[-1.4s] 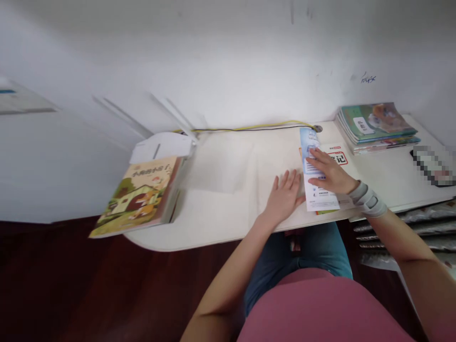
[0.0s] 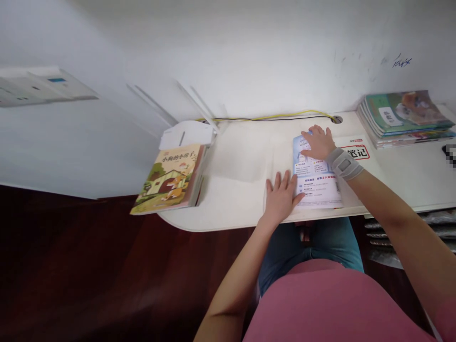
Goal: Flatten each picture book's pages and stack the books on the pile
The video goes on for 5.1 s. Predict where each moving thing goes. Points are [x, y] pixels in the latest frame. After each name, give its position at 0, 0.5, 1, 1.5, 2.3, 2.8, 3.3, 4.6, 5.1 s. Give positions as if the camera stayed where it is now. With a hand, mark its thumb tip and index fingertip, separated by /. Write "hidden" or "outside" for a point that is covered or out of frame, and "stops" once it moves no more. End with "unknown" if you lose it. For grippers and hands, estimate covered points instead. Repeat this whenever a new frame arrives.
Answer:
orange Chinese workbook: [335, 173] [335, 175] [333, 175] [333, 176] [327, 176] [326, 176] [324, 178] [331, 177] [323, 176]
clear plastic book cover: [285, 175] [286, 174] [285, 174] [286, 175] [298, 179] [297, 179] [299, 181] [331, 177] [323, 176]
right hand: [299, 151]/[301, 134] [302, 155]/[304, 144] [299, 158]/[300, 147] [314, 158]/[312, 139] [310, 170]/[307, 152] [312, 164]/[310, 148] [305, 178]/[305, 156] [362, 173]/[353, 166] [331, 180]/[328, 165]

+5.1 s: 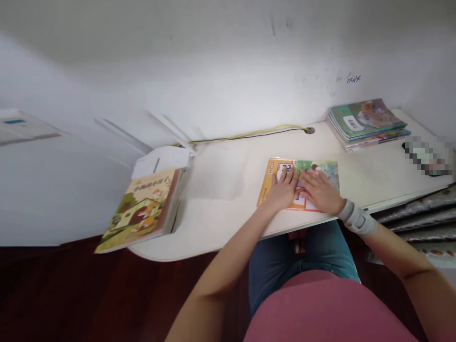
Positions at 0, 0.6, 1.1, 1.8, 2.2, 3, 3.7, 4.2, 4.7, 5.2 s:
clear plastic book cover: [301, 185] [304, 179] [303, 179] [300, 182] [303, 183] [303, 180] [299, 175] [302, 176] [301, 176] [303, 181]
left hand: [299, 187]/[294, 172] [272, 155]/[272, 156] [266, 160]/[262, 151] [299, 170]/[293, 161] [281, 170]/[271, 162] [273, 164]/[268, 150] [267, 158]/[262, 155] [300, 151]/[302, 157] [276, 156]/[274, 164] [276, 161]/[267, 166]
right hand: [308, 187]/[304, 174] [333, 153]/[333, 155] [326, 151]/[325, 147] unknown

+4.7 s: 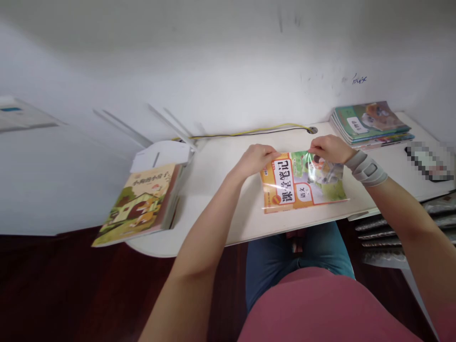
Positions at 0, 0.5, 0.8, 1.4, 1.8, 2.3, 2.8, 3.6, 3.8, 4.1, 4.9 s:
orange Chinese workbook: [303, 180] [304, 182] [305, 182] [299, 180] [303, 181] [303, 183] [302, 179] [322, 152] [369, 108] [371, 113] [367, 119]
clear plastic book cover: [303, 177] [304, 181] [305, 182] [299, 181] [303, 182] [303, 183] [301, 179] [320, 153] [366, 109] [369, 114] hidden
left hand: [279, 155]/[276, 163] [278, 160]/[269, 165] [297, 161]/[296, 158] [292, 164]/[286, 155] [277, 162]/[274, 160] [270, 155]/[269, 162] unknown
right hand: [310, 150]/[313, 155] [311, 151]/[322, 154] [311, 153]/[319, 152] [302, 168]/[304, 155] [311, 165]/[315, 153] [311, 165]/[313, 154] [311, 165]/[314, 154] [368, 134]/[361, 126] [387, 157]/[377, 152] [358, 170]/[350, 167] [359, 174]/[355, 173]

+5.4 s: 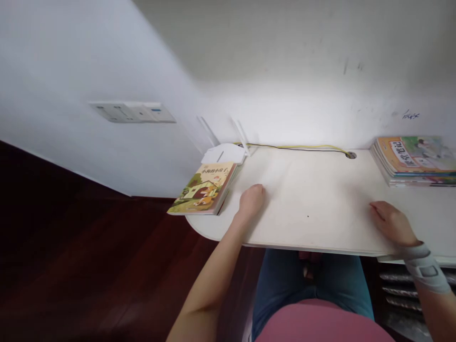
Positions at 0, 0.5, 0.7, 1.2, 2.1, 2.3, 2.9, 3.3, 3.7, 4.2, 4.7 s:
yellow picture book with a house on its cover: [203, 188] [203, 188] [203, 188] [203, 188] [202, 188] [197, 160] [309, 186] [309, 194] [310, 196] [317, 190] [326, 187]
clear plastic book cover: [265, 173] [325, 178] [320, 176] [323, 193] [324, 193] [324, 193] [324, 193] [324, 193] [324, 193] [345, 199] [347, 193]
left hand: [262, 190]/[262, 194] [314, 195]/[314, 179] [290, 199]/[288, 181] [282, 207]/[280, 199] [230, 186]/[224, 181] [187, 164]/[187, 167] [296, 181]/[295, 180] [292, 192]/[292, 188] [299, 201]/[290, 193] [317, 195]/[313, 174] [366, 214]/[367, 196]
right hand: [373, 209]/[369, 206] [314, 219]/[337, 195] [347, 213]/[350, 192] [357, 224]/[354, 206] [369, 229]/[365, 214] [368, 228]/[365, 214] [367, 226]/[364, 213] [368, 226]/[365, 213] [330, 227]/[328, 212] [327, 226]/[322, 214] [362, 215]/[363, 203]

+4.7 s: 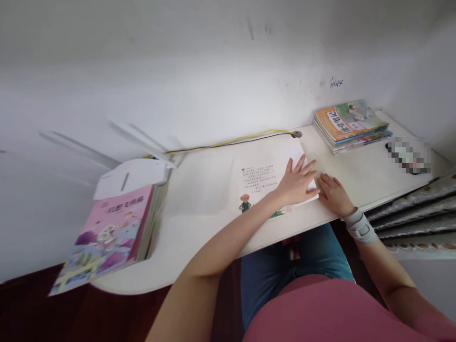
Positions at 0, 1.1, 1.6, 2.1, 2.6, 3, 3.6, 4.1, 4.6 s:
yellow picture book with a house on its cover: [274, 179] [272, 193] [272, 193] [273, 195] [274, 194] [275, 193] [277, 193] [276, 193] [282, 191]
clear plastic book cover: [299, 176] [304, 185] [306, 184] stops
left hand: [318, 191]/[316, 174] [314, 193]/[309, 178] [310, 192]/[302, 176] [313, 194]/[303, 176] [315, 192]/[308, 176] unknown
right hand: [318, 191]/[317, 179] [320, 188]/[317, 179] [317, 190]/[316, 178] [318, 190]/[316, 180] [323, 187]/[315, 178] [327, 187]/[314, 175] [320, 186]/[317, 175] stops

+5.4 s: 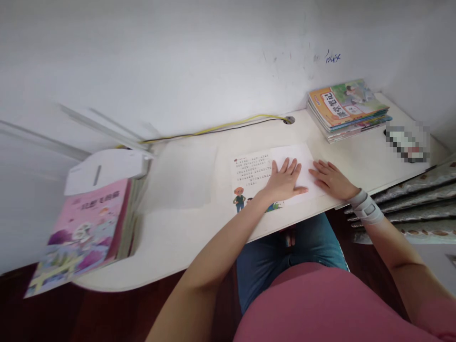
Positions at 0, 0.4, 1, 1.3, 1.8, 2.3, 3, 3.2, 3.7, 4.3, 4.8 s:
yellow picture book with a house on its cover: [273, 181] [275, 180] [276, 179] [276, 179] [282, 178] [281, 177] [288, 176] stops
clear plastic book cover: [299, 173] [300, 172] [299, 172] [299, 172] [296, 172] [287, 174] [287, 175] [288, 176] [285, 176] [283, 176] [280, 177]
left hand: [308, 189]/[301, 165] [311, 189]/[304, 165] [314, 188]/[306, 160] [305, 189]/[297, 162] [310, 182]/[303, 156] [258, 185]/[242, 166] [250, 183]/[244, 165] [243, 179]/[231, 160] [249, 197]/[241, 171] [271, 195]/[259, 174] [255, 198]/[246, 181]
right hand: [316, 181]/[308, 171] [316, 182]/[308, 172] [317, 180]/[311, 166] [311, 178]/[308, 161] [312, 178]/[308, 161] [304, 185]/[297, 172] [308, 187]/[301, 172] stops

